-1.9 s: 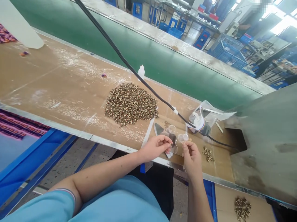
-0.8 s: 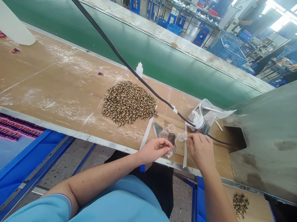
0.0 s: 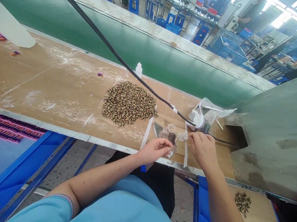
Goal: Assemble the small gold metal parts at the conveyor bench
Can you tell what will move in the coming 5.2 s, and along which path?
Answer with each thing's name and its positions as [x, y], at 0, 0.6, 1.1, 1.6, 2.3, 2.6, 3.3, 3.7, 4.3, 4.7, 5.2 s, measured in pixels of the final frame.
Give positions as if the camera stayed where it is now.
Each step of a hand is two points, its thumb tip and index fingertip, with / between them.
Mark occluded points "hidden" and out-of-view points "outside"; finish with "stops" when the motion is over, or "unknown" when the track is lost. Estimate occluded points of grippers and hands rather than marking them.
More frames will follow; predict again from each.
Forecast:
tiny gold metal pin: hidden [187, 141] [175, 146] [172, 146] [171, 147] [171, 147] [171, 147] [172, 148] hidden hidden hidden
left hand: [174, 150]/[172, 148] [172, 145]/[169, 144] [173, 146]/[170, 144] [173, 147]/[168, 144] [173, 147]/[167, 145] [173, 147]/[167, 145] [174, 148]/[168, 145] [174, 148]/[169, 147] [173, 150]/[168, 148] [173, 150]/[168, 148] [173, 152]/[170, 150]
right hand: [190, 136]/[189, 139] [189, 141]/[188, 143] [178, 146]/[175, 148] [175, 147]/[173, 149] [174, 147]/[172, 150] [174, 148]/[172, 150] [174, 149]/[171, 150] [175, 149]/[173, 149] [172, 153]/[171, 152] stops

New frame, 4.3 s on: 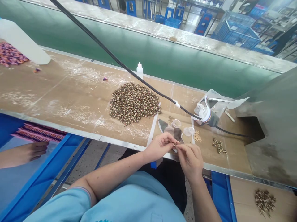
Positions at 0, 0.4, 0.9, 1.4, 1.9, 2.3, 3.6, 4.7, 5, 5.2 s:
small gold metal bead: [175, 145] [175, 145] [177, 145] [165, 138] [165, 137] [167, 138] [168, 137] [164, 132] stops
left hand: [178, 145]/[174, 143] [179, 145]/[174, 144] [179, 146]/[176, 146] [164, 139]/[165, 139] [161, 138]/[165, 140] [162, 140]/[167, 140] [163, 139]/[167, 141] [160, 135]/[163, 135] [160, 136]/[164, 137] [160, 137]/[164, 137]
right hand: [179, 148]/[177, 147] [179, 148]/[177, 147] [180, 148]/[178, 147] [180, 147]/[180, 146] [174, 141]/[170, 137] [174, 141]/[169, 137] [176, 140]/[170, 137] [172, 136]/[164, 132] stops

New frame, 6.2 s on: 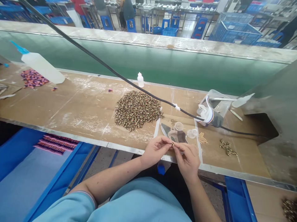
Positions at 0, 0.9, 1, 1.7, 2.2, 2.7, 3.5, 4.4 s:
small gold metal bead: [173, 144] [210, 151] [214, 151] [218, 150] hidden hidden hidden hidden
left hand: [172, 145]/[170, 145] [173, 146]/[171, 143] [174, 147]/[172, 144] [175, 151]/[175, 151] [175, 151]/[176, 151] [175, 152]/[177, 152] [180, 148]/[179, 148] [180, 147]/[178, 149]
right hand: [176, 147]/[174, 145] [211, 154]/[209, 153] [217, 155]/[214, 155] [221, 154]/[218, 151] [210, 145]/[207, 146] [209, 143]/[206, 144] [181, 148]/[179, 148] [182, 150]/[179, 148]

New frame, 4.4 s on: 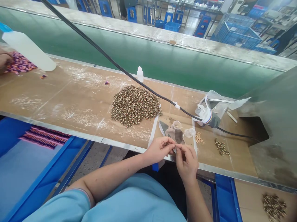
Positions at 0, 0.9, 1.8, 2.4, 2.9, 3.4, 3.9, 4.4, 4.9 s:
left hand: [177, 146]/[175, 147] [175, 147]/[176, 151] [174, 148]/[176, 151] [174, 148]/[176, 151] [173, 148]/[177, 152] [173, 149]/[177, 150] [175, 148]/[178, 148] [129, 126]/[133, 126] [130, 124]/[135, 124]
right hand: [179, 149]/[175, 147] [179, 149]/[176, 148] [179, 150]/[176, 149] [179, 151]/[177, 149] [179, 151]/[177, 150] [178, 150]/[177, 149] [178, 150]/[178, 149] [182, 147]/[183, 147] unknown

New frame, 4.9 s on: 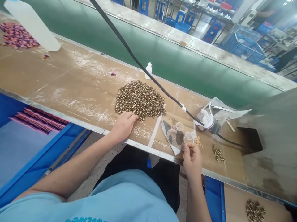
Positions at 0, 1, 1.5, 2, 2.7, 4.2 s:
small gold metal bead: [138, 118] [171, 139] [177, 141] stops
left hand: [133, 119]/[138, 120] [168, 138]/[171, 141] [179, 143]/[177, 144] [178, 144]/[176, 147] [177, 143]/[178, 146] [181, 143]/[176, 140]

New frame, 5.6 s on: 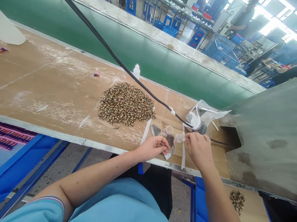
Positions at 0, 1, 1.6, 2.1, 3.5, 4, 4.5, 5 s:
right hand: [187, 136]/[186, 139] [172, 146]/[171, 149] stops

